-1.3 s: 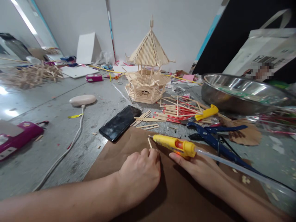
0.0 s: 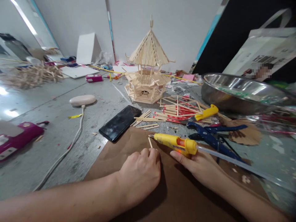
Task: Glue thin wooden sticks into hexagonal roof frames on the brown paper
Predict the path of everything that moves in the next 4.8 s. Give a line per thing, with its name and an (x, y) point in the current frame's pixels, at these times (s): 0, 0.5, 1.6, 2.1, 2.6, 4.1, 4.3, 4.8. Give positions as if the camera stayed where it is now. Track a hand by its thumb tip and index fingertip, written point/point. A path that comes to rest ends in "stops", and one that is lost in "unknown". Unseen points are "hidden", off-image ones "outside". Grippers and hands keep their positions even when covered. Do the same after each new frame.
left hand: (154, 165)/(156, 159) (154, 165)/(156, 160) (154, 165)/(156, 159) (154, 165)/(155, 160) (154, 164)/(155, 162) (163, 173)/(156, 165) stops

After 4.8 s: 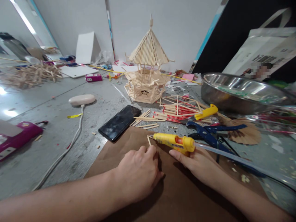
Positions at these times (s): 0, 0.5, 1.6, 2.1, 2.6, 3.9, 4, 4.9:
yellow hot glue gun: (177, 142) (178, 142) (224, 144) (232, 150) (232, 150) (235, 151) (235, 152) (204, 171)
short thin wooden stick: hidden hidden hidden hidden hidden (171, 155) (171, 155) (162, 144)
left hand: (164, 173)/(154, 166) (163, 172)/(155, 163) (157, 152)/(153, 153) (144, 125)/(141, 125) (144, 125)/(143, 124) (173, 153)/(166, 155) (172, 153)/(166, 155) (163, 141)/(159, 145)
right hand: (172, 150)/(165, 142) (173, 150)/(167, 144) (215, 152)/(206, 156) (224, 156)/(215, 160) (225, 157)/(214, 160) (229, 158)/(222, 165) (228, 157)/(222, 165) (201, 185)/(204, 191)

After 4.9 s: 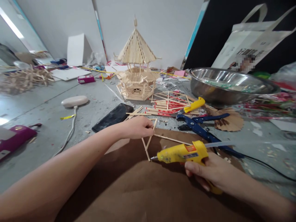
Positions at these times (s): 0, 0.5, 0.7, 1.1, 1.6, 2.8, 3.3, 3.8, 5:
yellow hot glue gun: (187, 155) (186, 155) (186, 155) (187, 153) (197, 155) (198, 166) (199, 166) (199, 167) (202, 157)
short thin wooden stick: (151, 135) (151, 135) (151, 135) (150, 131) (158, 146) stops
left hand: (151, 132)/(148, 136) (152, 133)/(148, 137) (152, 133)/(148, 137) (152, 129)/(146, 133) (160, 143)/(153, 148) (160, 145)/(157, 149) (160, 144)/(155, 149) (160, 144)/(155, 149) (157, 144)/(153, 150)
right hand: (184, 166)/(188, 172) (181, 165)/(186, 173) (181, 164)/(186, 174) (184, 161)/(187, 170) (193, 166)/(200, 173) (193, 179)/(184, 175) (192, 178)/(183, 168) (193, 178)/(185, 170) (196, 171)/(185, 161)

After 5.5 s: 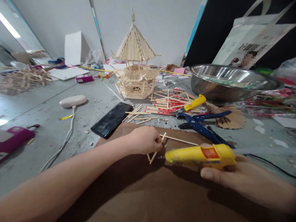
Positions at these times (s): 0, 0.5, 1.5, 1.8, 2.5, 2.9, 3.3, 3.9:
yellow hot glue gun: (204, 157) (207, 139) (201, 138) stops
right hand: (199, 171)/(186, 160) (201, 148)/(208, 162) (194, 146)/(204, 161) (193, 144)/(200, 157) (193, 146)/(210, 163) (194, 146)/(196, 156) (195, 145)/(198, 153) (195, 146)/(204, 159)

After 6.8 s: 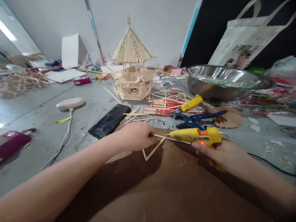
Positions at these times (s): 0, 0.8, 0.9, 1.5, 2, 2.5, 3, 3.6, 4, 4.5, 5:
yellow hot glue gun: hidden (199, 137) (199, 137) (198, 138) (199, 137) (199, 137) (199, 137) (202, 134) (205, 133) (206, 132) (210, 132)
left hand: (154, 139)/(149, 142) (144, 124)/(142, 127) (139, 121)/(137, 124) (144, 158)/(154, 132) (142, 156)/(155, 132) (144, 155)/(155, 133) (148, 160)/(157, 135) (145, 128)/(146, 120) (139, 122)/(136, 123) (139, 117)/(139, 117) (152, 116)/(153, 117)

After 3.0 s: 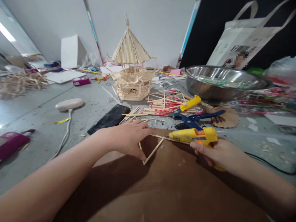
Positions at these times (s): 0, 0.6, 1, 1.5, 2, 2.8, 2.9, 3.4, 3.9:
yellow hot glue gun: (197, 137) (200, 134) (203, 132) (204, 132) (208, 132) (205, 136) (205, 136) (206, 135) (207, 133)
short thin wooden stick: hidden hidden hidden hidden (147, 116) (153, 143) (155, 143) (155, 134) (163, 147)
left hand: (147, 160)/(156, 135) (143, 128)/(145, 121) (137, 123)/(135, 124) (138, 117)/(138, 117) (151, 116)/(152, 117) (158, 139)/(156, 143) (158, 139)/(157, 143) (160, 128)/(153, 133) (168, 142)/(166, 147)
right hand: (190, 144)/(206, 160) (193, 140)/(201, 154) (195, 138)/(199, 151) (196, 138)/(199, 150) (201, 140)/(204, 152) (200, 144)/(206, 155) (201, 144)/(207, 155) unknown

